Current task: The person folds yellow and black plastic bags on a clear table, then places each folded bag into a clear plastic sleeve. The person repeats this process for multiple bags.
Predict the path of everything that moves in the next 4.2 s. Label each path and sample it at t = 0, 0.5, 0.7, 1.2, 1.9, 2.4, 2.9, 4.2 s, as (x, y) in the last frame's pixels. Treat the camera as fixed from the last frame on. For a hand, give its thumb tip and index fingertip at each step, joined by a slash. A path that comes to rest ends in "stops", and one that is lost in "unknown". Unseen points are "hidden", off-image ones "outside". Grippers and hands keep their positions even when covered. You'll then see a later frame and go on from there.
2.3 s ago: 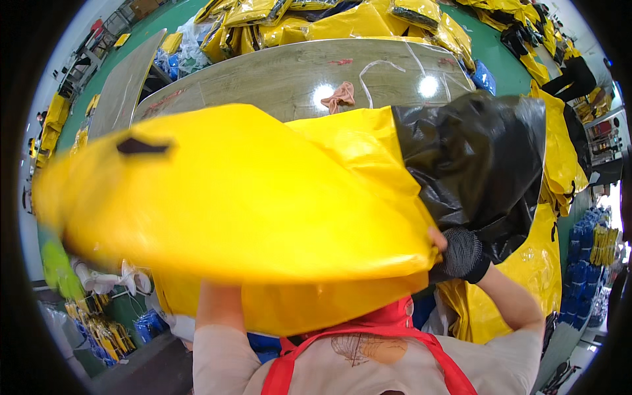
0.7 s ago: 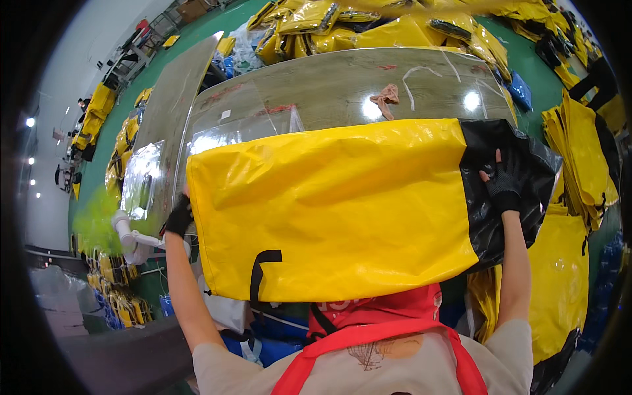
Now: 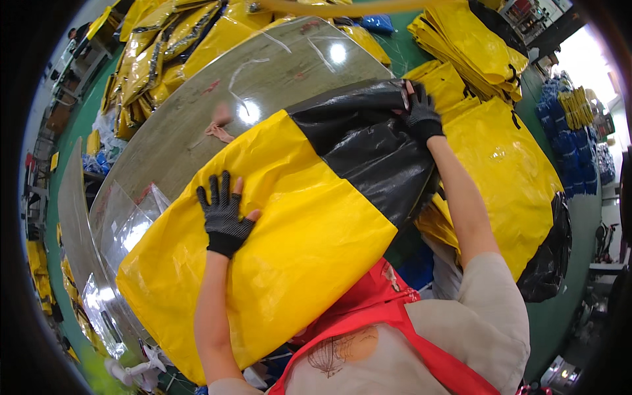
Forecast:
yellow and black plastic bag: (291, 222) (295, 227) (294, 222) (261, 225) (228, 242) (258, 218) (269, 204) (191, 260)
left hand: (251, 213)/(233, 182) (249, 200)/(234, 179) (323, 187)/(322, 152) (215, 283)/(221, 266) (152, 346)/(150, 340) (154, 302)/(131, 301) (300, 188)/(278, 160) (234, 250)/(209, 221)
right hand: (383, 103)/(394, 73) (399, 203)/(386, 195) (400, 202)/(395, 194) (343, 124)/(342, 115) (345, 117)/(353, 111) (327, 127)/(341, 108) (371, 98)/(371, 87) (252, 267)/(230, 256)

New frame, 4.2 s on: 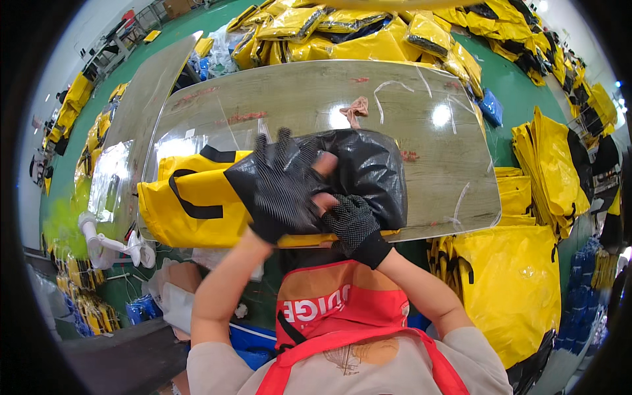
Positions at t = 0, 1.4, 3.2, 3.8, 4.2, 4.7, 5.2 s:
yellow and black plastic bag: (281, 193) (274, 198) (356, 244) (377, 236) (373, 239) (382, 241) (410, 245)
clear plastic sleeve: hidden hidden hidden hidden hidden (210, 186) (282, 180)
left hand: (329, 211)/(327, 175) (143, 196)/(152, 186) (384, 202)/(399, 179) (395, 257)/(408, 212) (367, 134)/(364, 126) (235, 221)/(237, 196) (307, 217)/(307, 189)
right hand: (325, 236)/(317, 214) (263, 203)/(262, 176) (399, 259)/(395, 249) (414, 254)/(405, 243) (411, 270)/(408, 258) (422, 269)/(417, 254) (445, 277)/(441, 256)

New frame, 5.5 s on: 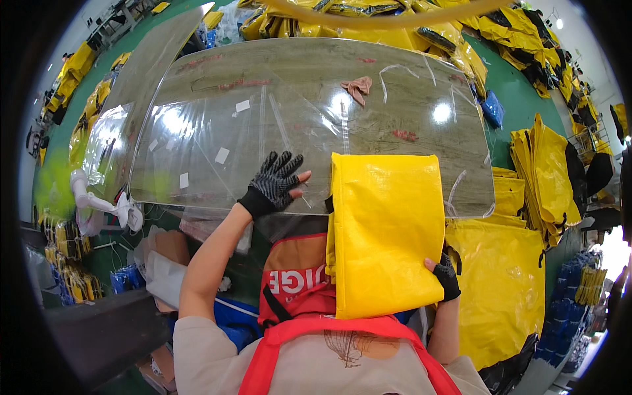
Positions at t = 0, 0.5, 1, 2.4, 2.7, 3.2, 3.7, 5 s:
yellow and black plastic bag: (387, 235) (372, 233) (310, 244) (316, 237) (308, 240) (320, 244) (335, 251) (344, 253)
clear plastic sleeve: (276, 148) (282, 148) (288, 135) (303, 131) (304, 140) (322, 153) (333, 169) (349, 199)
left hand: (300, 188)/(308, 171) (293, 160)/(300, 151) (291, 205)/(298, 178) (276, 204)/(269, 184) (254, 195)/(259, 189) (258, 218)/(277, 217) (290, 246)/(286, 230) (294, 243)/(293, 217)
right hand: (428, 261)/(423, 243) (415, 259)/(410, 243) (351, 151)/(358, 156) (358, 174)/(356, 173) (350, 206)/(345, 194) (364, 255)/(365, 244) (380, 240)/(375, 227) (396, 219)/(385, 210)

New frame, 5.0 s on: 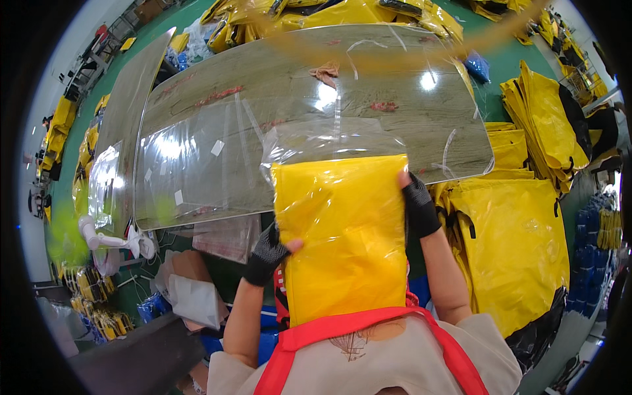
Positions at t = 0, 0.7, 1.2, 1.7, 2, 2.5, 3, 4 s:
yellow and black plastic bag: (344, 237) (333, 238) (343, 237) (348, 236) (340, 238) (318, 244) (333, 238) (336, 181)
clear plastic sleeve: (338, 183) (327, 180) (333, 190) (341, 196) (334, 198) (318, 217) (333, 212) (272, 149)
left hand: (292, 237)/(288, 211) (292, 243)/(286, 218) (297, 274)/(295, 253) (309, 274)/(307, 250) (293, 238)/(291, 220) (268, 213)/(277, 202) (282, 192)/(282, 179) (340, 243)/(327, 225)
right hand: (389, 193)/(378, 186) (372, 226)/(363, 210) (392, 259)/(392, 246) (399, 227)/(392, 212) (380, 222)/(370, 202) (368, 224)/(362, 204) (370, 190)/(363, 185) (401, 201)/(423, 170)

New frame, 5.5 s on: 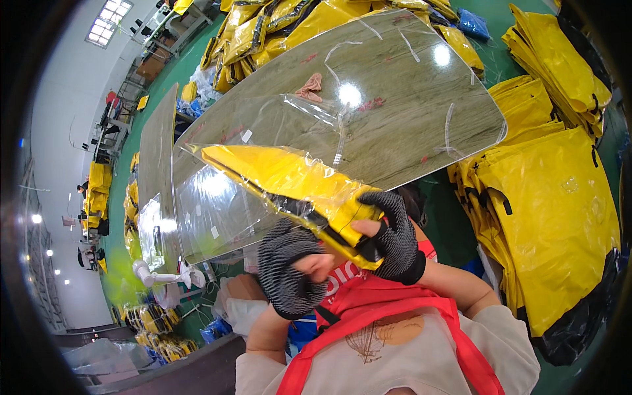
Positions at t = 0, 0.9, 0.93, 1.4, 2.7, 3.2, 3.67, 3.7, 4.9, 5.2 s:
yellow and black plastic bag: (301, 196) (342, 147) (344, 141) (327, 151) (369, 236) (344, 247) (353, 239) (353, 238) (319, 135) (298, 169)
clear plastic sleeve: (281, 186) (322, 131) (324, 126) (301, 147) (365, 221) (344, 242) (353, 238) (353, 236) (315, 134) (299, 175)
left hand: (311, 250)/(306, 245) (343, 237)/(333, 223) (334, 234)/(321, 221) (382, 175)/(387, 146) (337, 296)/(337, 273) (308, 247)/(310, 228) (330, 295)/(330, 269) (332, 293)/(330, 268) (325, 238)/(288, 222) (258, 227)/(246, 190)
right hand: (356, 236)/(359, 217) (426, 171)/(426, 156) (426, 171)/(428, 156) (415, 188)/(411, 155) (412, 211)/(399, 192) (378, 221)/(372, 206) (405, 268)/(403, 248) (406, 264)/(404, 244) (401, 139)/(379, 124) (411, 183)/(414, 97)

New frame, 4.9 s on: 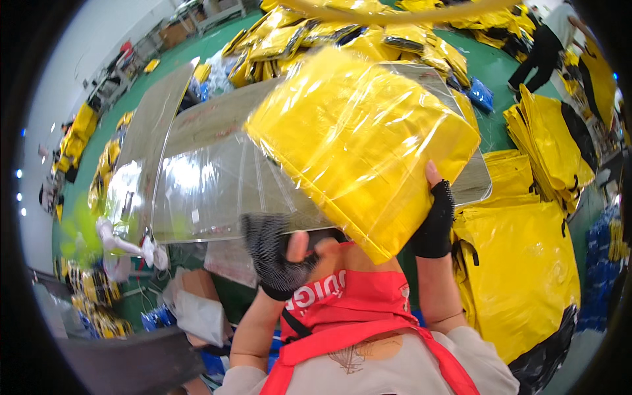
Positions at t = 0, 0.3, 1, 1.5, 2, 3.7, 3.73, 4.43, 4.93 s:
yellow and black plastic bag: (360, 148) (349, 168) (337, 218) (330, 228) (351, 240) (370, 164) (356, 180) (337, 238) (332, 230)
clear plastic sleeve: (357, 146) (348, 173) (336, 224) (329, 231) (351, 240) (375, 154) (359, 173) (336, 228) (331, 220)
left hand: (336, 241)/(316, 214) (280, 212)/(276, 173) (265, 189)/(265, 187) (249, 191)/(252, 180) (261, 197)/(267, 193) (285, 173)/(246, 137) (281, 191)/(263, 163) (285, 163)/(294, 168) (287, 154)/(298, 158)
right hand: (430, 171)/(410, 156) (445, 199)/(450, 143) (383, 210)/(383, 192) (387, 196)/(390, 195) (419, 229)/(420, 209) (420, 220)/(415, 196) (403, 232)/(397, 208) (379, 152)/(380, 157) (298, 142)/(303, 140)

